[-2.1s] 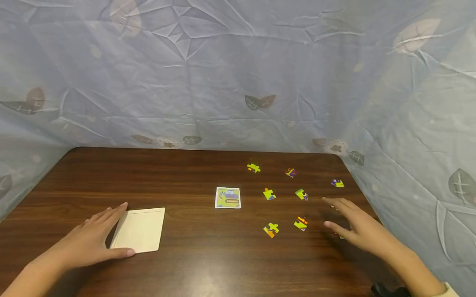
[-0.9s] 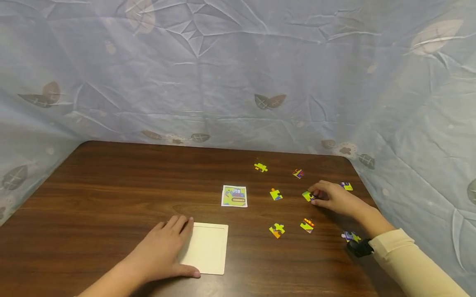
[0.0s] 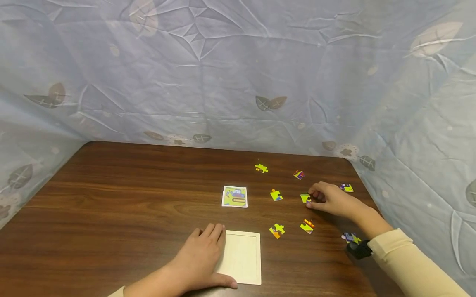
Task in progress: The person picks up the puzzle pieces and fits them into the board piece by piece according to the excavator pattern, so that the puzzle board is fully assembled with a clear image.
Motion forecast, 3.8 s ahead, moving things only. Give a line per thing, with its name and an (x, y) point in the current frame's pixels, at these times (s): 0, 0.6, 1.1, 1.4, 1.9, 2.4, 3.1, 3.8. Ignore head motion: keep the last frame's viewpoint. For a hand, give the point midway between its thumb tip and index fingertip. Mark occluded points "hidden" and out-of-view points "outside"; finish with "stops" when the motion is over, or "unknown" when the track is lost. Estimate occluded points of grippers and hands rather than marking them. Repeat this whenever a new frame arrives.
green corner puzzle piece with excavator arm: (306, 199) (306, 199) (304, 198) (288, 199) (261, 212) (242, 228) (229, 242) (226, 241)
left hand: (231, 254) (230, 255) (220, 255) stops
right hand: (307, 200) (307, 201) (306, 200) (292, 202) (267, 213) (247, 230) (233, 242) (231, 244)

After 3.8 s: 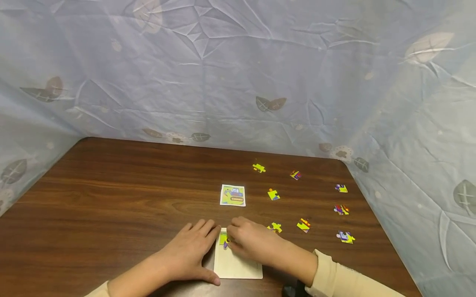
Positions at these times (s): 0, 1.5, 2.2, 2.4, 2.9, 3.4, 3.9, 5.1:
puzzle piece with purple cab window: (346, 237) (346, 237) (346, 237) (346, 236) (343, 231) (341, 228) (344, 229) (341, 207)
right hand: (230, 242) (230, 242) (333, 241) (346, 239) (345, 233) (334, 227) (345, 232) (343, 214)

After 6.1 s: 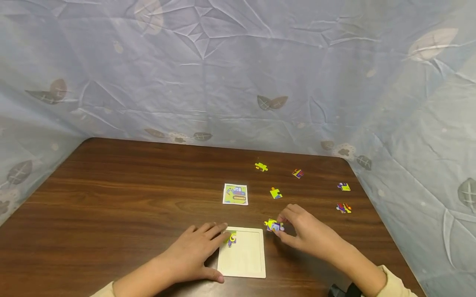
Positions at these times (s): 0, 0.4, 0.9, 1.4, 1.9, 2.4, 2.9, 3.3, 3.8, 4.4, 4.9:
puzzle piece with purple cab window: (274, 225) (251, 236) (242, 238) stops
right hand: (277, 228) (254, 238) (246, 240) (244, 240) (244, 241) (244, 241) (244, 241) (244, 241) (286, 204) (344, 186) (341, 188)

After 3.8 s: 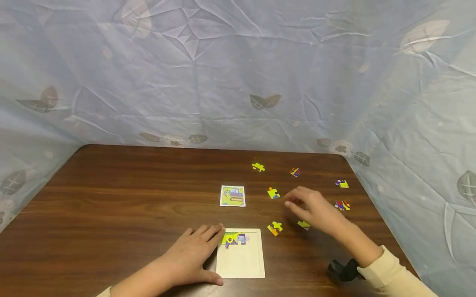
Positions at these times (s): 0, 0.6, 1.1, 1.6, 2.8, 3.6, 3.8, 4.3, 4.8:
green and purple corner puzzle piece: (342, 183) (342, 184) (342, 184) (342, 184) (353, 176) (355, 168) (344, 171) (302, 187) (269, 219)
right hand: (283, 204) (343, 184) (339, 185) (341, 185) (354, 179) (355, 171) (344, 174) (304, 189) (270, 220)

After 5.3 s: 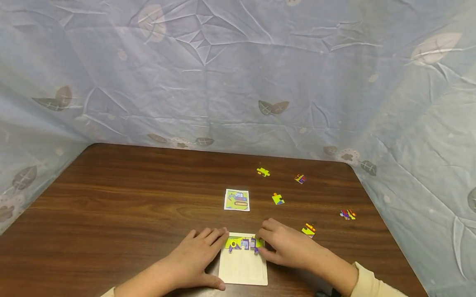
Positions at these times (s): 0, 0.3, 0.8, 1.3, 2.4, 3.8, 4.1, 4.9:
right hand: (258, 244) (257, 246) (256, 246) (255, 247) (254, 244) (286, 205) (314, 199) (343, 214)

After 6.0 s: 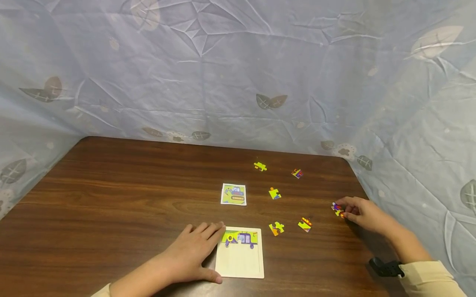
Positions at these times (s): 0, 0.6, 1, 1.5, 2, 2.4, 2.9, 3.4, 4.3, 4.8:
red, purple and yellow puzzle piece: (339, 210) (338, 210) (339, 208) (347, 193) (330, 199) (297, 212) (258, 236) (244, 250) (240, 251) (239, 251)
right hand: (337, 210) (338, 212) (342, 210) (350, 197) (334, 203) (301, 216) (262, 237) (249, 250) (243, 254) (242, 256)

